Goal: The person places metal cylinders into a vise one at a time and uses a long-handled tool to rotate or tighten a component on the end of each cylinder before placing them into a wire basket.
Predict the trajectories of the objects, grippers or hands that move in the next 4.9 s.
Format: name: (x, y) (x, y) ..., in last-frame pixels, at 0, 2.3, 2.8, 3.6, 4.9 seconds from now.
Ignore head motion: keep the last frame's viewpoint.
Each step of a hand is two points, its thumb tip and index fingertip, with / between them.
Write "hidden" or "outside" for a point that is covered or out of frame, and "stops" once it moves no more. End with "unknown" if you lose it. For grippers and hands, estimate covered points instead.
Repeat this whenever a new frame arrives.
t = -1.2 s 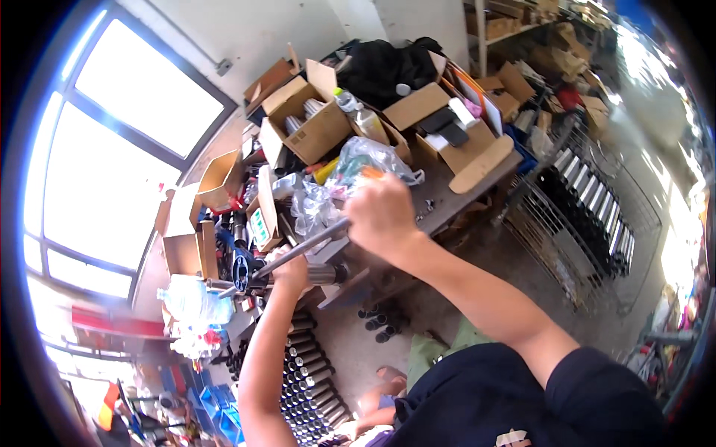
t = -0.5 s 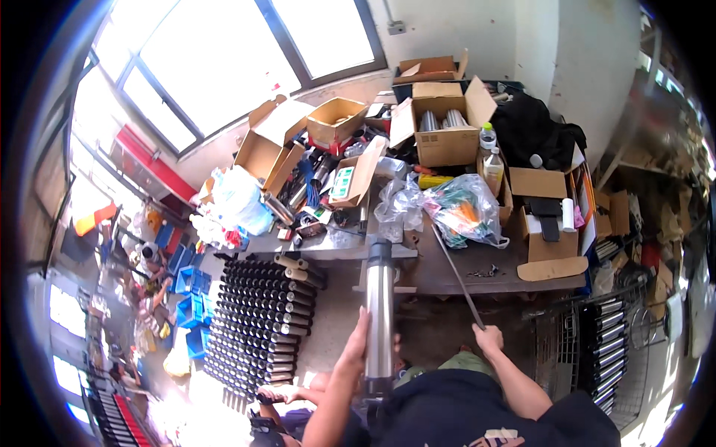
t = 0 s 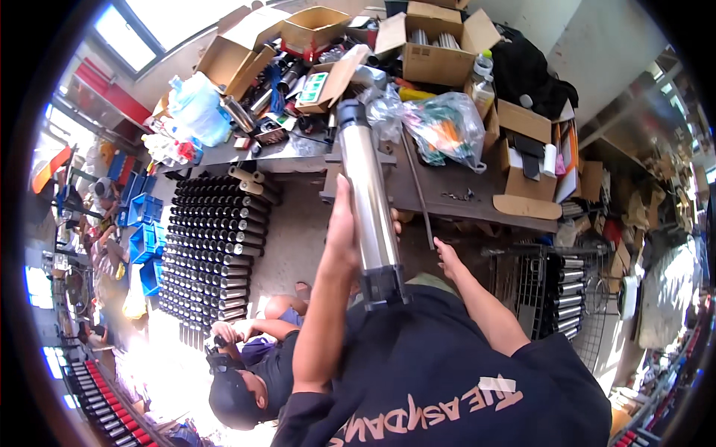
long dark metal rod: (420, 188) (426, 190) (426, 190) (426, 190) (429, 174)
steel cylinder with black end caps: (369, 201) (491, 238) (563, 364) hidden hidden
left hand: (339, 177)/(389, 192) (469, 251)/(471, 240) (424, 285)/(415, 277) (353, 277)/(344, 277) (319, 289)/(303, 281)
right hand: (436, 238)/(435, 244) (454, 284)/(452, 271) (549, 367)/(540, 379) (451, 264)/(462, 255) (445, 222)/(446, 228)

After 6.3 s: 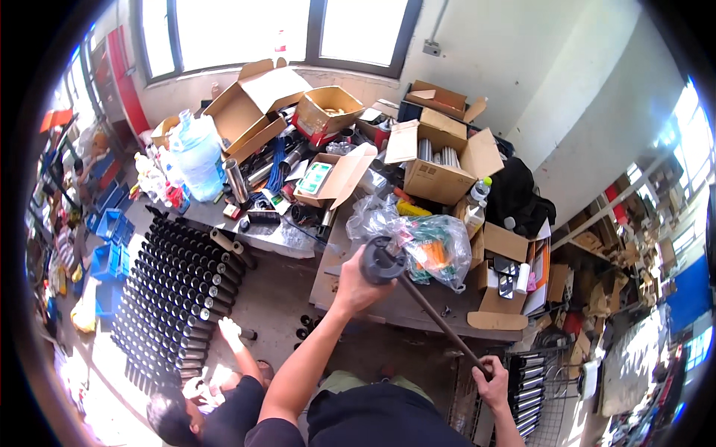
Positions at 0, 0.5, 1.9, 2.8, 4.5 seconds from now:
long dark metal rod: (434, 315) hidden (404, 210) (314, 214) (376, 258)
steel cylinder with black end caps: (374, 274) (374, 276) (347, 271) (347, 271) (339, 268)
left hand: (394, 278)/(382, 248) (402, 267)/(385, 245) (424, 309)/(426, 331) (283, 291)/(266, 279) (335, 238)/(347, 249)
right hand: (473, 369)/(480, 364) (273, 219)/(250, 218) (360, 134)/(365, 134) (372, 139)/(377, 144) (471, 285)/(470, 294)

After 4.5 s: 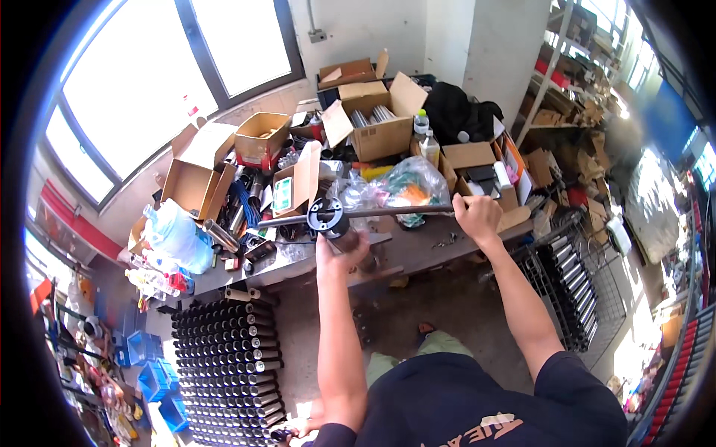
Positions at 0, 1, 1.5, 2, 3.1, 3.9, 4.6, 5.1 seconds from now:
long dark metal rod: (367, 212) (407, 243) (408, 250) (422, 255) (409, 199) (390, 201) (414, 251) (417, 261)
steel cylinder with black end caps: (345, 240) (360, 235) (364, 256) (382, 260) (358, 232) (358, 230) (381, 241) (364, 272)
left hand: (329, 221)/(344, 225) (346, 251)/(363, 238) (338, 263)/(374, 247) (357, 265)/(393, 259) (340, 223)/(355, 221) (345, 222)/(352, 220) (377, 253)/(397, 246) (346, 273)/(375, 260)
right hand: (457, 195)/(462, 205) (434, 274)/(442, 286) (431, 282)/(435, 297) (448, 290)/(456, 304) (474, 173)/(485, 184) (460, 172)/(462, 180) (435, 285)/(438, 295) (455, 299)/(456, 300)

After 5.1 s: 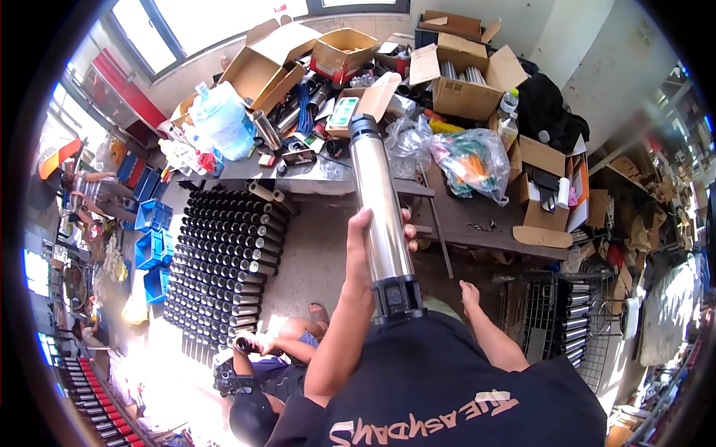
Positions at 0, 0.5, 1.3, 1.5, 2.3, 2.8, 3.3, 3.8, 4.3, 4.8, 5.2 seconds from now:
long dark metal rod: (439, 228) (439, 228) (439, 228) (439, 228) (439, 228) (442, 234) (446, 241) (450, 247) (462, 224) (479, 249) (479, 228)
steel cylinder with black end caps: (381, 212) (360, 215) (364, 206) (384, 210) (567, 385) hidden hidden hidden hidden hidden hidden
steel cylinder with black end caps: hidden hidden hidden hidden hidden hidden hidden (343, 299) (337, 235) (374, 167) (406, 176)
left hand: (363, 207)/(399, 206) (342, 226)/(378, 212) (347, 207)/(383, 217) (378, 213)/(394, 221) (479, 277)/(470, 288) (370, 329)/(363, 333) (359, 295)/(348, 291) (339, 314)/(350, 320) (353, 243)/(337, 220) (370, 131)/(359, 132) (400, 191)/(418, 152)
right hand: (460, 282)/(461, 284) (463, 312)/(467, 315) (456, 324)/(460, 327) (458, 318)/(460, 320) (557, 385)/(549, 390) (532, 347)/(532, 353) (471, 282)/(477, 275) (471, 267)/(473, 277) (490, 274)/(493, 280) (499, 307)/(503, 312) (509, 297)/(511, 302)

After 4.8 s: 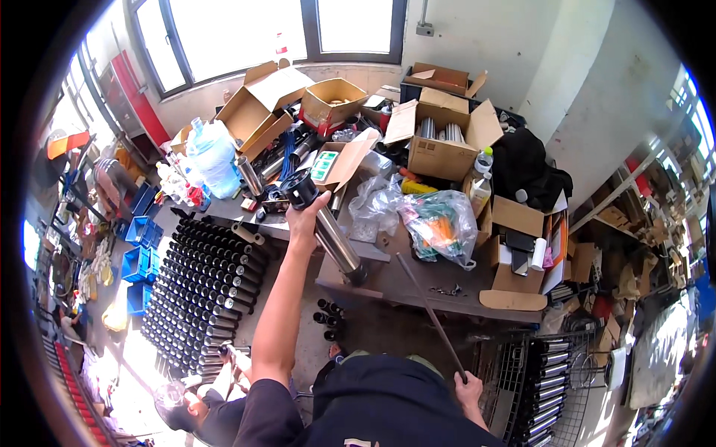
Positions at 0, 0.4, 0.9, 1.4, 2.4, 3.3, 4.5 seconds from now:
long dark metal rod: (434, 316) (431, 296) (438, 295) (400, 286) (459, 195) (330, 228) (308, 201)
steel cylinder with black end caps: (328, 231) (349, 246) (345, 244) (337, 231) (368, 251) (321, 248) (341, 243)
left hand: (326, 196)/(317, 195) (340, 260)/(363, 222) (350, 247)/(349, 219) (352, 216)/(332, 214) (392, 230)/(370, 220) (345, 252)/(330, 224) (274, 265)/(261, 269)
right hand: (457, 372)/(461, 377) (465, 364)/(467, 369) (471, 368)/(472, 372) (460, 367)/(472, 337) (375, 135)/(381, 137) (395, 327)/(413, 340) (358, 155)/(359, 149)

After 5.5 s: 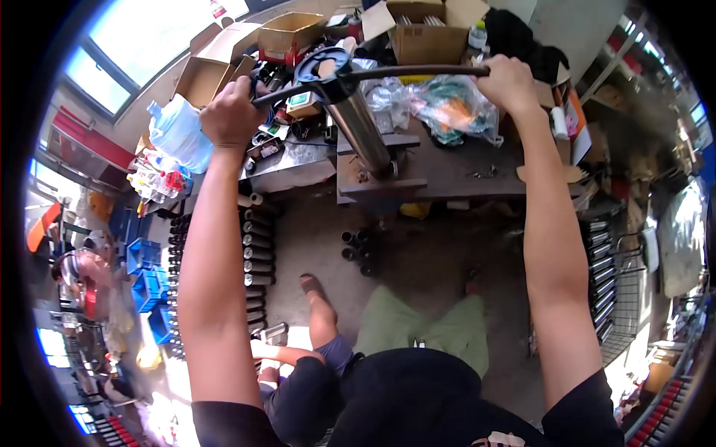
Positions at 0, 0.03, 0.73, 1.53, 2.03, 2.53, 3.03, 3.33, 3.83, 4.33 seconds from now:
long dark metal rod: (375, 74) (374, 74) (382, 87) (499, 115) (475, 195) (472, 194) (466, 175) (445, 146) (365, 90) (359, 73)
steel cylinder with black end caps: (358, 125) (358, 125) (358, 125) (335, 158) (418, 186) (389, 189) (402, 187) (351, 155) (359, 129) (359, 129)
left hand: (259, 87)/(244, 99) (262, 86)/(247, 97) (269, 79)/(263, 77) (338, 195)/(314, 160) (376, 190)/(433, 184) (344, 184)/(401, 175) (370, 188)/(406, 176) (334, 151)/(355, 145) (264, 166)/(294, 151) (220, 128)/(222, 142)
right hand: (473, 81)/(480, 77) (477, 80)/(484, 77) (482, 111)/(499, 115) (573, 140)/(583, 147) (516, 239)/(523, 250) (511, 238)/(516, 245) (521, 226)/(534, 239) (521, 177)/(530, 183) (450, 48)/(457, 44) (459, 40)/(458, 37)

